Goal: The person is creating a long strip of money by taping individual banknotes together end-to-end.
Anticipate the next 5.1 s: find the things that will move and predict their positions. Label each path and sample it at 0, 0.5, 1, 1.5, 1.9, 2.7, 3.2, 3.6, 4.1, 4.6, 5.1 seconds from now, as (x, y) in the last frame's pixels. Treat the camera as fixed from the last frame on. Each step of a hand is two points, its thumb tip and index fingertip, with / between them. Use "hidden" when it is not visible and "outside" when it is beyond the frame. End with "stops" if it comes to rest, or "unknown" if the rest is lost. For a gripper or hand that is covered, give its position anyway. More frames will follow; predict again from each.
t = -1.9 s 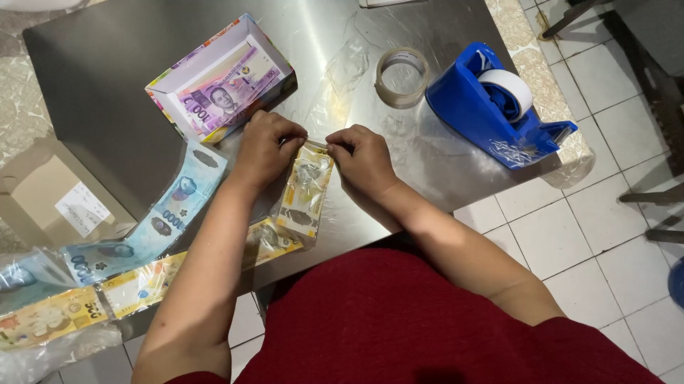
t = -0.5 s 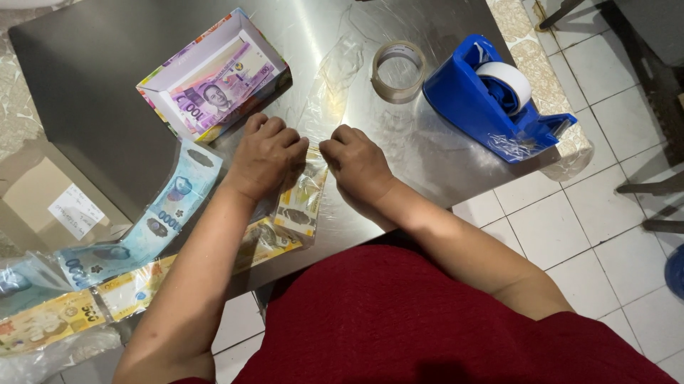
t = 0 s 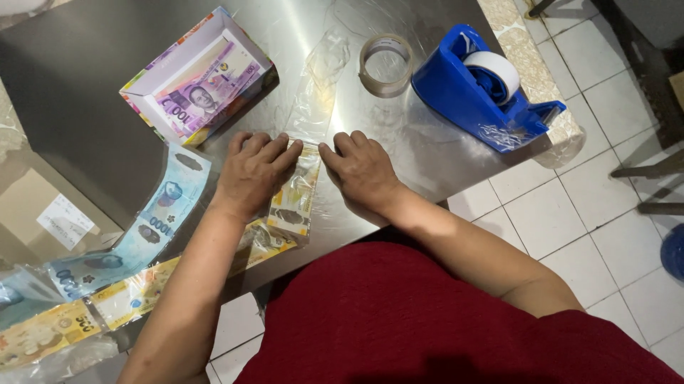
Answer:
piece of clear tape: hidden hidden hidden (569, 119) (550, 127) (366, 158) (292, 143) (290, 142) (291, 143) stops
left hand: (293, 159)/(299, 143) (295, 161)/(302, 147) (294, 165)/(303, 148) (294, 164)/(302, 148) (296, 161)/(303, 148) (289, 163)/(292, 146) (284, 161)/(283, 147) (280, 155)/(277, 142) (282, 157)/(281, 139) (285, 157)/(288, 144) (279, 158)/(284, 144)
right hand: (329, 157)/(324, 149) (534, 74)/(539, 70) (524, 99)/(541, 103) (578, 107)/(609, 119) (550, 128)/(559, 132) (363, 156)/(366, 153) (295, 137)/(301, 142) (296, 138)/(301, 143) (297, 139)/(303, 145) (297, 141)/(304, 144) (302, 143)/(321, 141)

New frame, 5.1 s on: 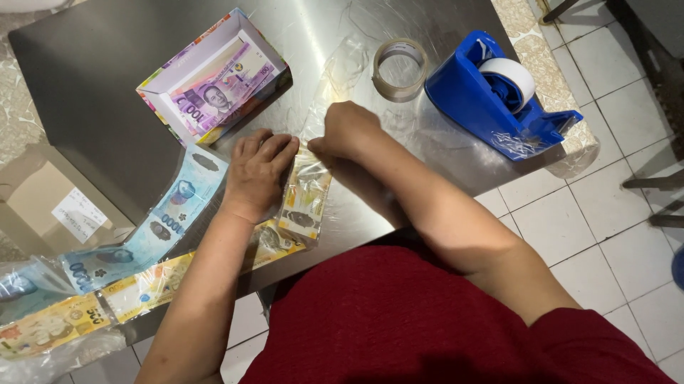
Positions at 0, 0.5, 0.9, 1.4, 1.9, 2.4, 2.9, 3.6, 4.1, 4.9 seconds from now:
strip of sleeved banknotes: (271, 241) (272, 241) (273, 242) (236, 255) (231, 252) (236, 276) (235, 272) (220, 277) (219, 277) (216, 283)
clear plastic sleeve: (337, 83) (341, 85) (341, 93) (350, 79) (350, 81) (336, 97) (340, 93) (335, 94) stops
piece of clear tape: (308, 146) (320, 147) (328, 149) hidden hidden hidden hidden hidden hidden hidden
piece of clear tape: hidden hidden hidden hidden hidden hidden hidden (567, 132) (562, 168) (320, 141)
left hand: (291, 158)/(297, 145) (298, 164)/(308, 145) (295, 162)/(308, 145) (324, 198)/(305, 178) (312, 195)/(327, 175) (345, 203)/(334, 198) (334, 197)/(331, 178) (327, 186)/(330, 173) (329, 187)/(329, 160) (339, 189)/(327, 164)
right hand: (315, 143)/(334, 142) (323, 145)/(343, 146) (348, 146)/(362, 145) (329, 131)/(321, 113) (351, 128)/(340, 129) (582, 93)/(589, 80) (537, 101)/(563, 109) (568, 131)/(573, 140) (571, 166)/(581, 173) (320, 141)/(316, 130)

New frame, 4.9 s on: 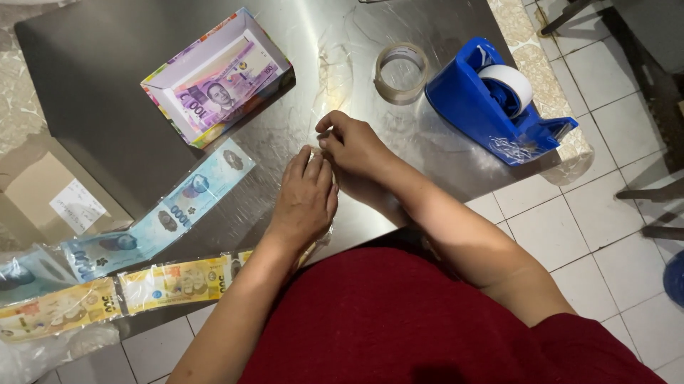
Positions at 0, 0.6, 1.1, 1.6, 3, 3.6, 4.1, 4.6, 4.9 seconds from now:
strip of sleeved banknotes: (214, 277) (216, 276) (214, 276) (214, 277) (255, 212) (168, 218) (192, 222) stops
clear plastic sleeve: (333, 91) (335, 90) (335, 88) (335, 89) (331, 132) (343, 166) (353, 156) (366, 155) (352, 166)
left hand: (339, 188)/(327, 163) (339, 188)/(328, 161) (339, 187)/(325, 169) (338, 185)/(326, 164) (245, 219)/(254, 202) (163, 187)/(161, 190) (176, 209)/(161, 210) (166, 212)/(151, 220) (180, 210)/(159, 222)
right hand: (321, 140)/(318, 130) (323, 142)/(323, 132) (323, 143)/(323, 135) (328, 140)/(340, 136) (334, 179)/(346, 174) (390, 144)/(392, 143) (412, 104)/(414, 113) (423, 111)/(423, 119) (403, 123)/(401, 127)

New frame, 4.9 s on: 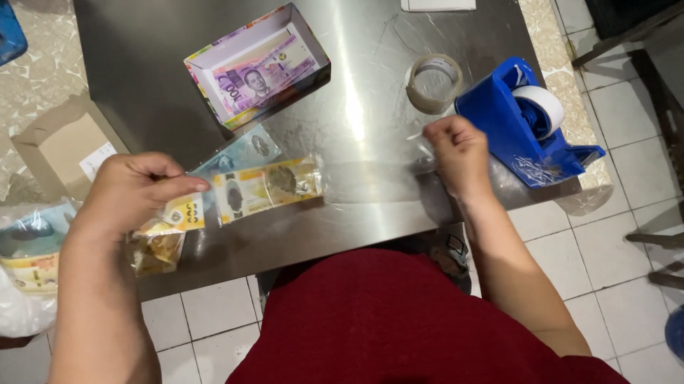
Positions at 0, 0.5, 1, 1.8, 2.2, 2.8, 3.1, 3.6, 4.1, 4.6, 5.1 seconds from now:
strip of sleeved banknotes: (219, 199) (203, 204) (166, 198) (75, 178) (75, 186) (84, 201) (101, 194) (112, 210) (117, 217) (133, 226) (130, 225)
clear plastic sleeve: (374, 165) (368, 158) (330, 151) (359, 129) (360, 128) (355, 132) (356, 134) (349, 142) (336, 152) (337, 161) (323, 157)
left hand: (204, 184)/(184, 193) (176, 193)/(158, 205) (133, 184)/(110, 202) outside outside outside outside outside outside (240, 174)/(243, 167) (321, 165)/(295, 117)
right hand: (430, 130)/(427, 133) (428, 124)/(428, 133) (386, 118)/(385, 124) (408, 108)/(410, 114) (410, 108)/(411, 116) (404, 113)/(406, 119) (406, 112)/(408, 119) (399, 113)/(403, 123) (388, 120)/(391, 130) (382, 119)/(385, 124) (335, 140)/(339, 141)

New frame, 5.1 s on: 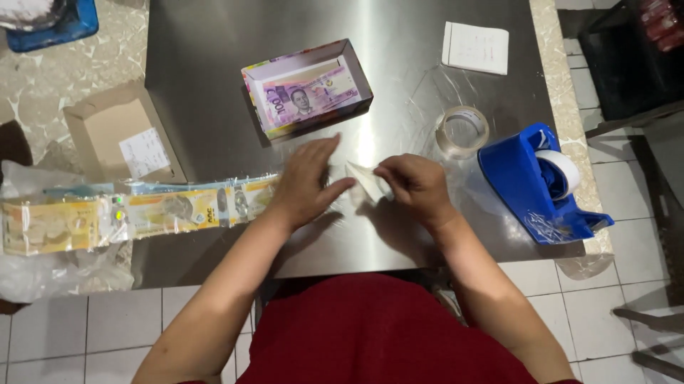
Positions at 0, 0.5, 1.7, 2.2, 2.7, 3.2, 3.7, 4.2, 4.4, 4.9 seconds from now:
strip of sleeved banknotes: (171, 210) (163, 209) (179, 222) (194, 216) (196, 218) (200, 220) (201, 219) (207, 218) stops
clear plastic sleeve: (358, 179) (351, 198) (372, 212) (367, 206) (361, 206) (364, 211) (369, 211) (380, 212) stops
purple 100-peso banknote: (310, 97) (309, 97) (400, 112) (421, 143) (456, 133) (448, 137) (424, 143) (422, 144) (422, 144) (428, 155)
left hand: (355, 186)/(339, 139) (364, 193)/(364, 186) (378, 211)/(383, 205) (372, 179)/(377, 185) (376, 183)/(371, 168) (381, 189)/(373, 170) (388, 193)/(380, 174) (398, 193)/(392, 183) (404, 194)/(398, 183) (407, 189)/(402, 179)
right hand: (373, 166)/(376, 168) (341, 79)/(340, 74) (407, 122)/(412, 123) (429, 154)/(435, 150) (449, 142)/(461, 140) (443, 145)/(455, 144) (426, 153)/(435, 148) (425, 159)/(432, 150) (421, 161)/(428, 154) (444, 158)/(459, 139)

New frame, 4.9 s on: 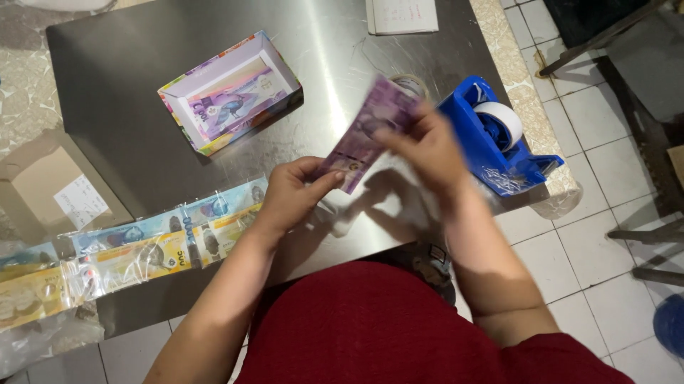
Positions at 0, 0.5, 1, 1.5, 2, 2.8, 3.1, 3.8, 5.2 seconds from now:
strip of sleeved banknotes: (139, 261) (144, 264) (147, 263) (148, 263) (144, 263) (144, 264) (134, 268) (161, 254) (179, 260)
clear plastic sleeve: (331, 205) (334, 208) (334, 205) (352, 199) (343, 202) (338, 202) (331, 200) (336, 184) (334, 186)
purple 100-peso banknote: (367, 134) (403, 163) (392, 173) (373, 188) (356, 195) (339, 202) (333, 199) (336, 184) (334, 186)
white plastic bag: (48, 339) (48, 339) (48, 339) (48, 339) (48, 339) (48, 339) (48, 339) outside outside
left hand: (347, 177)/(341, 167) (369, 184)/(369, 171) (378, 183)/(379, 169) (387, 169)/(392, 163) (390, 166)/(396, 153) (281, 220)/(280, 202) (300, 231)/(293, 204) (45, 247)/outside (29, 267)/(23, 256)
right hand: (367, 139)/(380, 115) (450, 150)/(444, 138) (430, 163)/(430, 150) (403, 171)/(396, 164) (384, 183)/(391, 176) (376, 184)/(374, 174) (374, 184)/(373, 174) (374, 169)/(376, 160) (372, 169)/(373, 162)

